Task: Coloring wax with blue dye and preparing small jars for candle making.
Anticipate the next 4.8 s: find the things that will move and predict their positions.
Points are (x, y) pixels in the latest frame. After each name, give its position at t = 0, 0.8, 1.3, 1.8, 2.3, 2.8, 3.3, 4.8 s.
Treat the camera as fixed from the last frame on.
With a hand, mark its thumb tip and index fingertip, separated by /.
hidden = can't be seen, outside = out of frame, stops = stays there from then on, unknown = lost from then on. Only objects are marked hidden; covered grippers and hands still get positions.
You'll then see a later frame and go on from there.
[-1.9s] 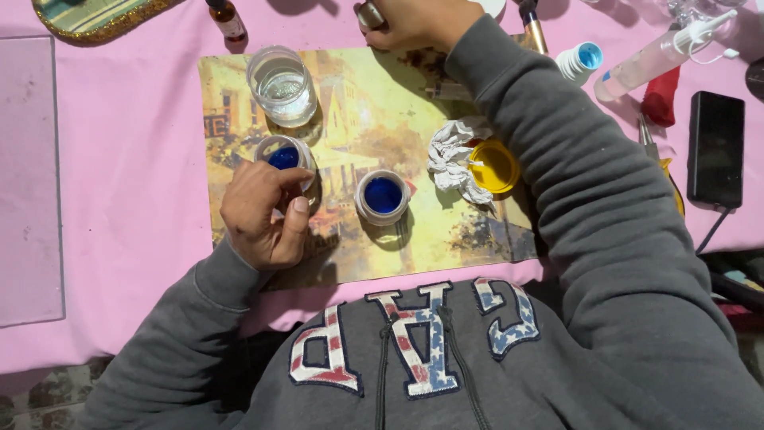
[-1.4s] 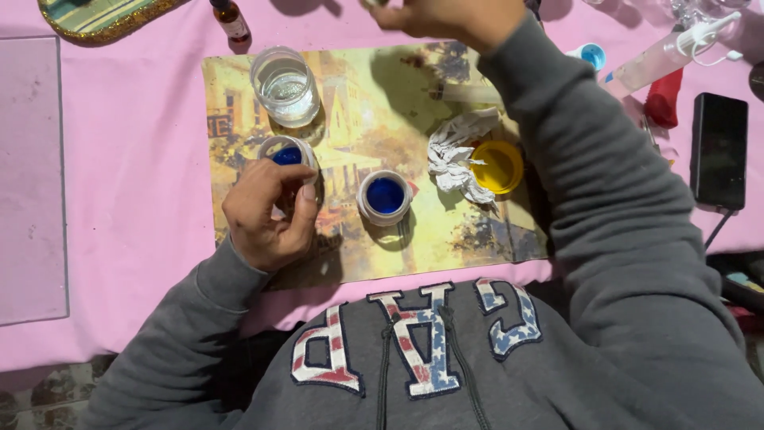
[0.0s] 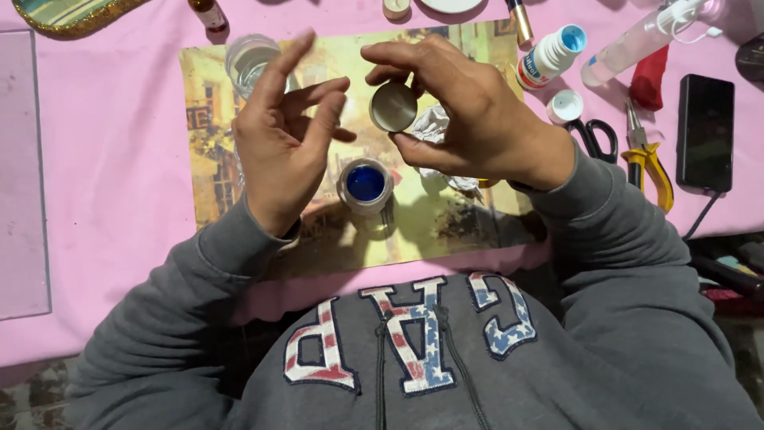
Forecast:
white tealight candle: (393, 106) (379, 118) (374, 134) (377, 140) (378, 141) (377, 141) (382, 144) (364, 183)
left hand: (338, 95)/(305, 37) (315, 104)/(320, 63) (336, 114)/(354, 92) (353, 135)/(382, 114) (354, 133)/(385, 116) (354, 133)/(385, 114) (357, 138)/(388, 118) (270, 150)/(300, 131)
right hand: (386, 121)/(371, 54) (374, 137)/(357, 70) (370, 157)/(356, 84) (392, 136)/(378, 72) (385, 133)/(372, 95) (386, 137)/(375, 85) (382, 148)/(365, 103) (365, 172)/(371, 172)

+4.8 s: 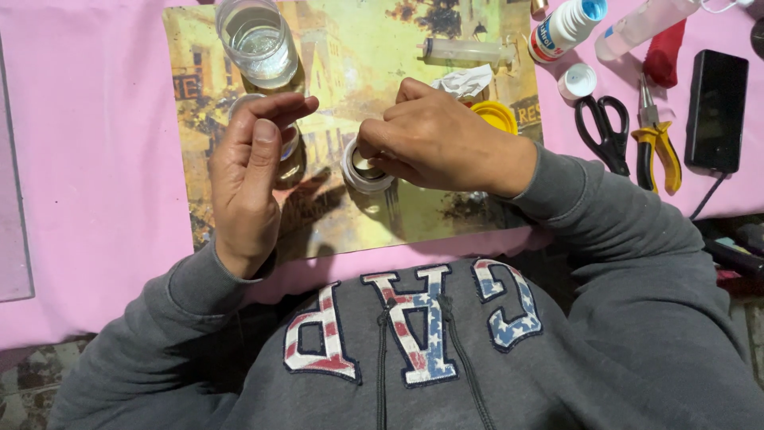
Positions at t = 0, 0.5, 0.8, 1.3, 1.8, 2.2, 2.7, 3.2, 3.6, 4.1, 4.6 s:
white tealight candle: (366, 161) (374, 164) (378, 165) (385, 168) (384, 175) (381, 171) (387, 185) stops
small plastic jar of blue liquid: (369, 168) (369, 168) (369, 168) (384, 164) (381, 172) (378, 168) (388, 180) stops
left hand: (268, 123)/(299, 103) (271, 127)/(306, 106) (293, 132)/(324, 118) (403, 213)/(364, 116) (405, 196)/(375, 139) (405, 192)/(370, 132) (410, 200)/(391, 154) (413, 202)/(390, 158) stops
right hand: (367, 149)/(374, 150) (378, 149)/(384, 156) (390, 151)/(380, 152) (423, 129)/(398, 130) (454, 95)/(418, 113) (461, 91)/(423, 113) (460, 192)/(412, 170) (424, 204)/(393, 194) (425, 213)/(392, 192) (422, 211)/(389, 192) (421, 214)/(387, 187)

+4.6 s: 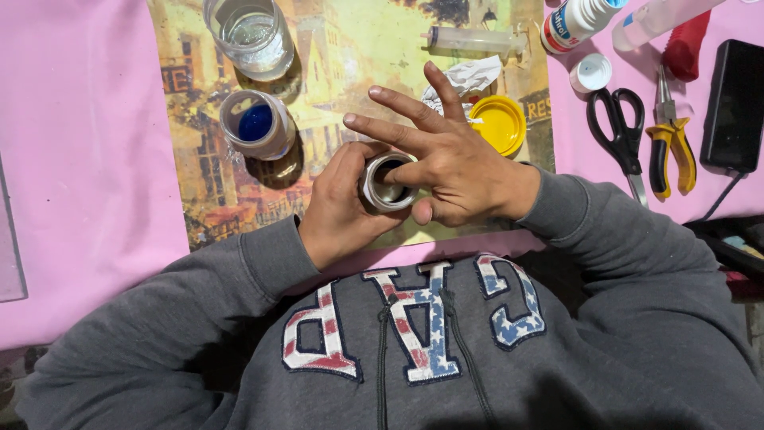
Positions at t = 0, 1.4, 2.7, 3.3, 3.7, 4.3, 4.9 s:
left hand: (415, 207)/(389, 156) (414, 204)/(387, 152) (413, 201)/(389, 149) (412, 202)/(387, 154) (413, 202)/(388, 154) (415, 220)/(381, 135) (410, 214)/(387, 143)
right hand: (420, 223)/(385, 187) (420, 222)/(400, 191) (406, 195)/(354, 134) (404, 196)/(355, 133) (404, 196)/(358, 139) (477, 175)/(405, 161) (433, 205)/(384, 174)

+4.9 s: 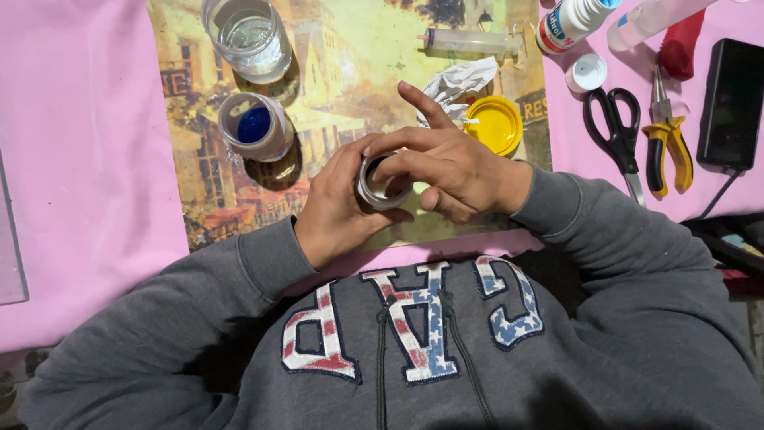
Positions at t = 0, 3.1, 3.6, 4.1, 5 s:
white tealight candle: hidden hidden (397, 38) (425, 23) (390, 57)
small plastic jar of blue liquid: (253, 127) (252, 127) (252, 129) (368, 73) (374, 86)
left hand: (408, 215)/(384, 144) (286, 149)/(220, 86) (289, 147)/(241, 102) (399, 107)/(367, 42) (390, 86)/(378, 40)

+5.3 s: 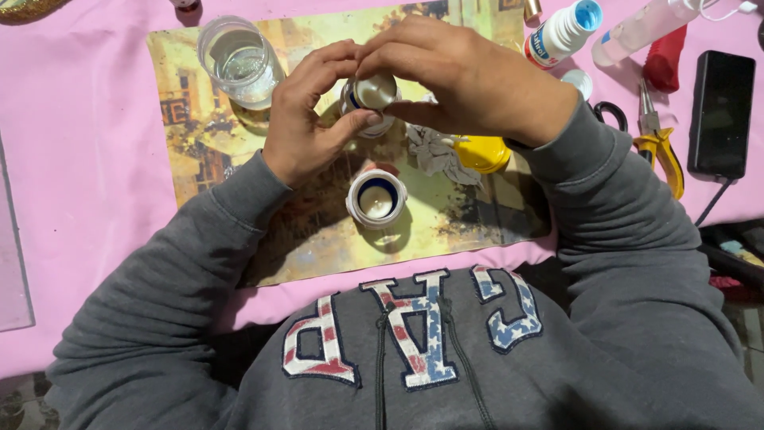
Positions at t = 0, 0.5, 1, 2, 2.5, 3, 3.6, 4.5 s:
white tealight candle: (375, 88) (372, 83) (369, 83) (369, 90) (368, 100) (368, 109) (366, 121) (368, 126)
left hand: (378, 109)/(367, 68) (378, 104)/(369, 65) (378, 103)/(366, 63) (350, 95)/(349, 44) (343, 95)/(345, 43) (391, 139)/(364, 72) (383, 152)/(366, 81) (388, 158)/(372, 85)
right hand: (374, 106)/(361, 76) (376, 76)/(384, 75) (372, 75)/(381, 79) (372, 95)/(379, 84) (374, 89)/(382, 77) (390, 74)/(385, 61) (406, 136)/(380, 107) (398, 132)/(380, 113)

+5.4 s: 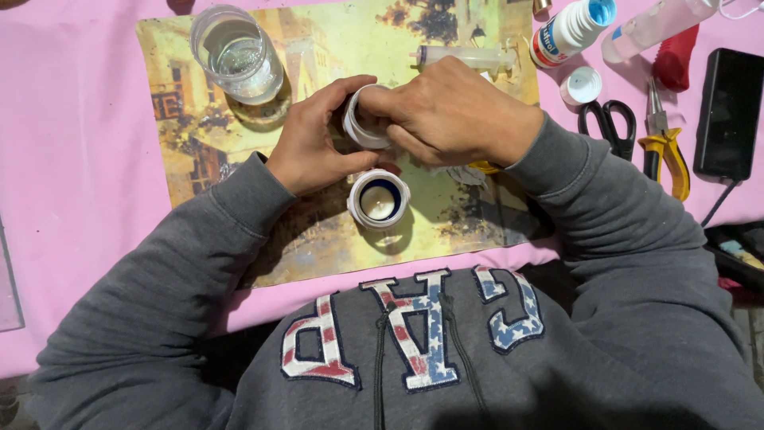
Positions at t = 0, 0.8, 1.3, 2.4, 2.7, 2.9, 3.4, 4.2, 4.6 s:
left hand: (387, 162)/(373, 81) (390, 163)/(373, 86) (386, 157)/(372, 82) (384, 152)/(372, 81) (381, 147)/(373, 82) (386, 153)/(372, 79) (381, 146)/(375, 81) (392, 163)/(374, 83) (381, 152)/(371, 80)
right hand: (394, 126)/(384, 114) (412, 135)/(403, 120) (366, 147)/(389, 119) (400, 128)/(402, 115) (363, 139)/(398, 125) (359, 148)/(394, 133) (346, 139)/(401, 139) (379, 133)/(398, 114) (412, 132)/(396, 104)

